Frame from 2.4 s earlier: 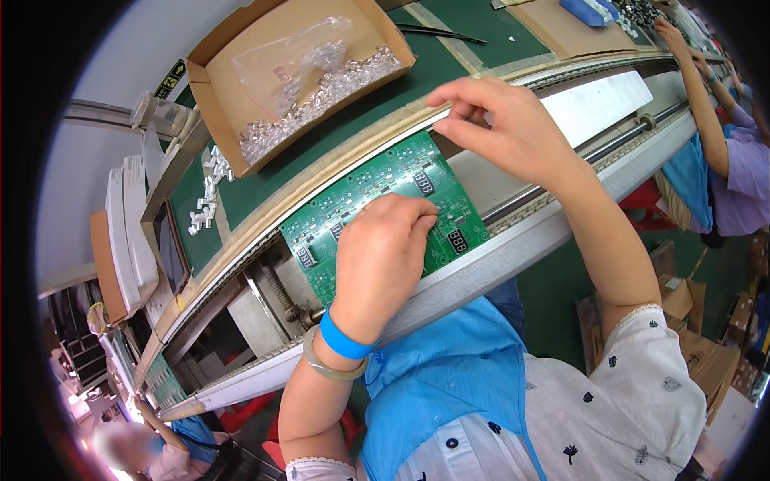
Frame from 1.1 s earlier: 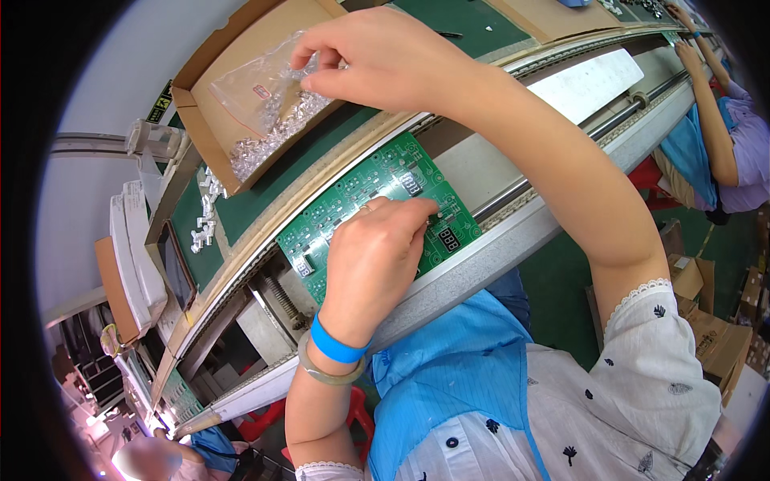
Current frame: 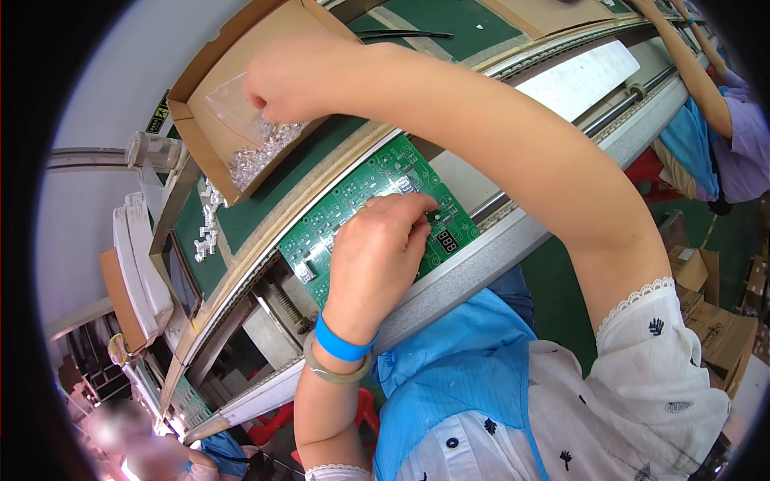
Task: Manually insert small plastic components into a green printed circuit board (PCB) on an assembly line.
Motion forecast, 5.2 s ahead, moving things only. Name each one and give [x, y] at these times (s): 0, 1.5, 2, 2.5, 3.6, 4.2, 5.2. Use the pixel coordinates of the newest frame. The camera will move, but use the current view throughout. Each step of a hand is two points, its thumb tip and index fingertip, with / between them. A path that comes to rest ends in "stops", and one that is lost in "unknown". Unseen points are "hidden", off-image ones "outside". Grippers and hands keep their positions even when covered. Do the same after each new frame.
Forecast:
small clear plastic component: hidden hidden [386, 220] [403, 243] hidden hidden hidden
small clear plastic component: hidden hidden [264, 116] [347, 216] [365, 231] [393, 249] [397, 248]
left hand: [421, 227]/[428, 205] [269, 138]/[273, 137] [257, 123]/[256, 118] [334, 223]/[339, 211] [357, 243]/[359, 230] [383, 254]/[382, 252] [390, 256]/[387, 250]
right hand: [277, 106]/[271, 102] [364, 190]/[344, 175] [393, 219]/[385, 214] [411, 239]/[406, 234] [350, 156]/[356, 144] [279, 126]/[289, 112] [280, 121]/[286, 110]

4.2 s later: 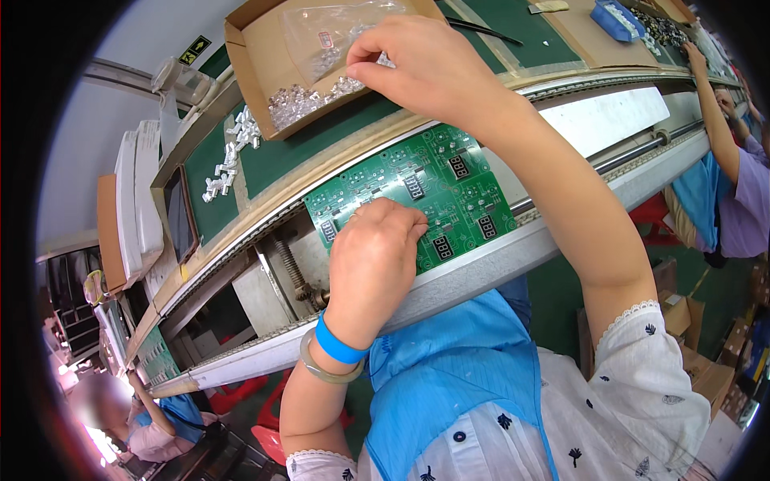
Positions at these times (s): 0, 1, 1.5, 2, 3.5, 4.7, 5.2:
small clear plastic component: hidden hidden hidden hidden [327, 153] [356, 256] [353, 260]
small clear plastic component: hidden hidden hidden hidden [294, 141] [309, 228] [307, 230]
left hand: [418, 228]/[417, 226] [424, 231]/[423, 225] [352, 154]/[351, 148] [341, 90]/[326, 85] [276, 143]/[292, 131] [297, 234]/[301, 219] [305, 238]/[297, 225]
right hand: [352, 71]/[361, 62] [353, 67]/[358, 60] [366, 71]/[370, 63] [365, 69]/[365, 63] [329, 148]/[321, 137] [371, 255]/[365, 250] [371, 262]/[370, 253]

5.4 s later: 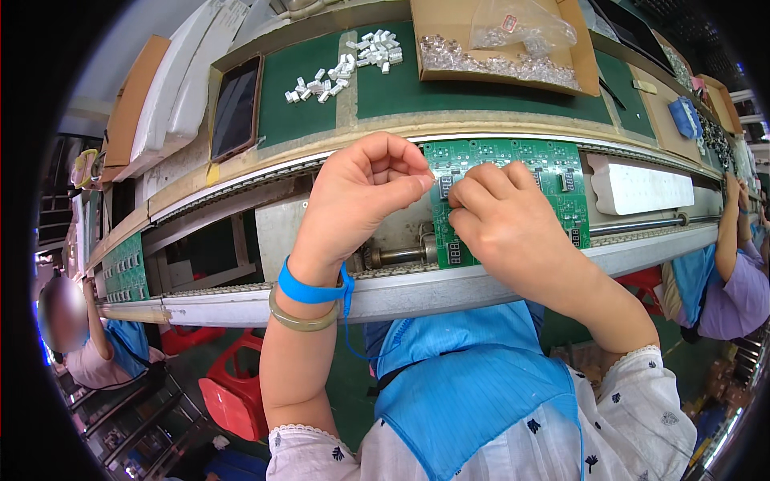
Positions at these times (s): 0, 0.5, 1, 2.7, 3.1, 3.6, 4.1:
green circuit board: [505, 202] [505, 202] [505, 202] [505, 202] [509, 191] [641, 193] [705, 206]
small clear plastic component: [434, 176] [435, 185] [444, 229] [434, 228] hidden hidden hidden
left hand: [428, 181]/[421, 165] [426, 189]/[420, 170] [437, 232]/[438, 222] [424, 231]/[423, 221] [362, 226]/[359, 227] [351, 223]/[349, 230] [385, 227]/[375, 228]
right hand: [476, 239]/[474, 223] [473, 232]/[471, 224] [497, 186]/[498, 177] [487, 197]/[490, 182] [407, 297]/[430, 270] [562, 224]/[579, 226] [665, 196]/[665, 207]

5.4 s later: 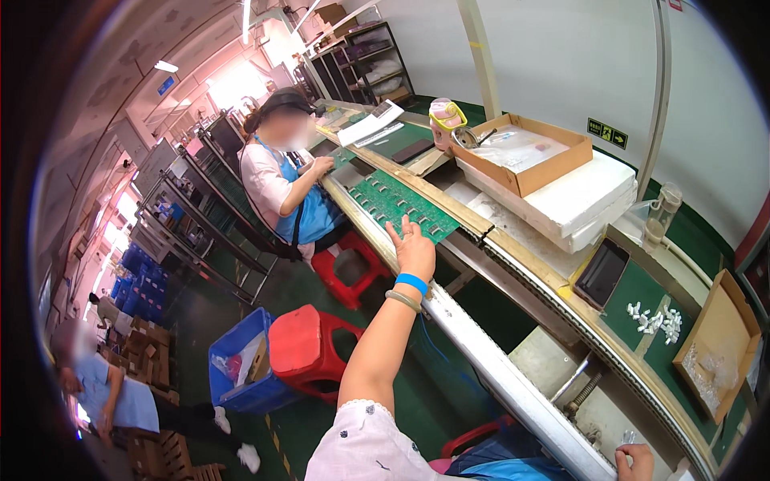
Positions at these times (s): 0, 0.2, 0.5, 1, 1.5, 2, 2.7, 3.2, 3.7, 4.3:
green circuit board: [419, 221] [428, 230] [461, 256] [528, 318] [541, 342] [591, 394] [629, 443] stops
small clear plastic component: hidden hidden hidden hidden hidden hidden hidden hidden [701, 378] [661, 400]
small clear plastic component: hidden hidden hidden hidden hidden hidden hidden hidden [698, 358] [651, 379]
left hand: [422, 251]/[419, 247] [434, 260]/[431, 257] [470, 296]/[465, 294] [537, 372]/[530, 365] [511, 307]/[497, 297] [554, 377]/[558, 354] [688, 367]/[690, 358] [695, 353]/[692, 353] [696, 358]/[696, 352] [648, 378]/[651, 374]
right hand: [619, 455]/[621, 450] [619, 454]/[621, 450] [617, 456]/[618, 454] [618, 455]/[617, 455] [616, 457]/[614, 458] [642, 451]/[642, 448] [704, 393]/[708, 395] [700, 371]/[697, 366] [702, 384]/[703, 379] [665, 402]/[664, 394]

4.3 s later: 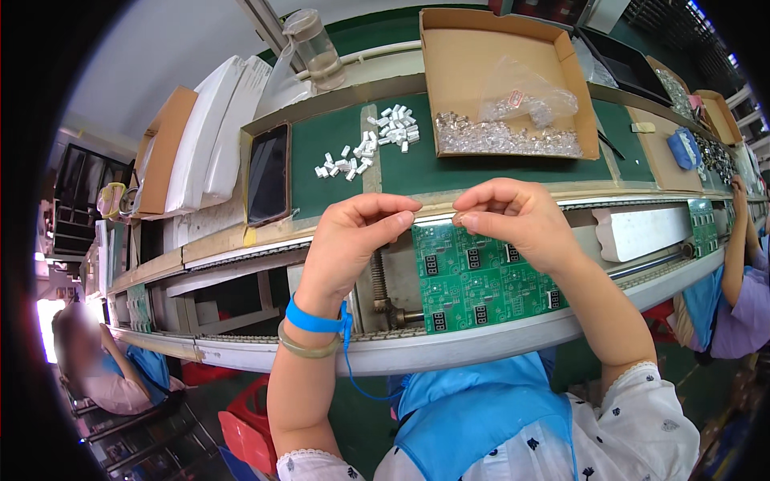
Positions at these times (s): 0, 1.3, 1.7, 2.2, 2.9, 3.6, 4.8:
small clear plastic component: [457, 220] [441, 240] [434, 239] [432, 243] [431, 242] hidden hidden
small clear plastic component: [417, 212] [418, 225] [416, 223] [414, 222] [416, 224] [425, 236] hidden
left hand: [407, 217]/[414, 205] [409, 227]/[412, 218] [408, 229]/[410, 218] [408, 226]/[409, 217] [409, 227]/[411, 217] [416, 242]/[419, 231] [457, 170]/[450, 158]
right hand: [465, 219]/[455, 209] [449, 243]/[451, 236] [444, 240]/[445, 234] [442, 244]/[444, 237] [441, 242]/[444, 235] [466, 197]/[470, 190] [508, 137]/[507, 130]

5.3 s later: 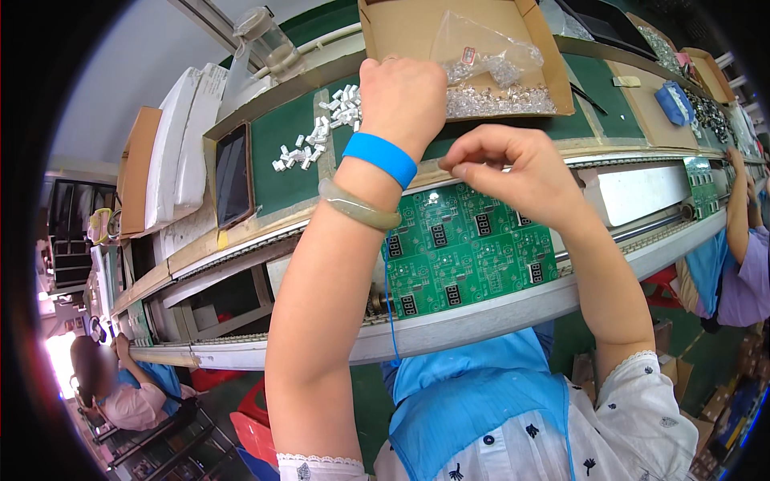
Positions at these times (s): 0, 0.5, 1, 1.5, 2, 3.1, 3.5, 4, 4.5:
small clear plastic component: [448, 168] [434, 196] [438, 192] [434, 198] [433, 203] hidden hidden hidden hidden
small clear plastic component: hidden [455, 88] [434, 127] [403, 174] [404, 183] [427, 203] [427, 207] stops
left hand: [429, 98]/[425, 91] [445, 93]/[432, 86] [420, 132]/[427, 120] [391, 177]/[395, 163] [394, 189]/[397, 178] [415, 207]/[415, 198] [417, 210]/[417, 203] stops
right hand: [461, 172]/[451, 164] [446, 200]/[436, 191] [450, 196]/[438, 190] [451, 201]/[437, 194] [448, 207]/[436, 195] [451, 199]/[444, 184] [455, 183]/[453, 168] [460, 158]/[458, 147] [451, 97]/[451, 91]

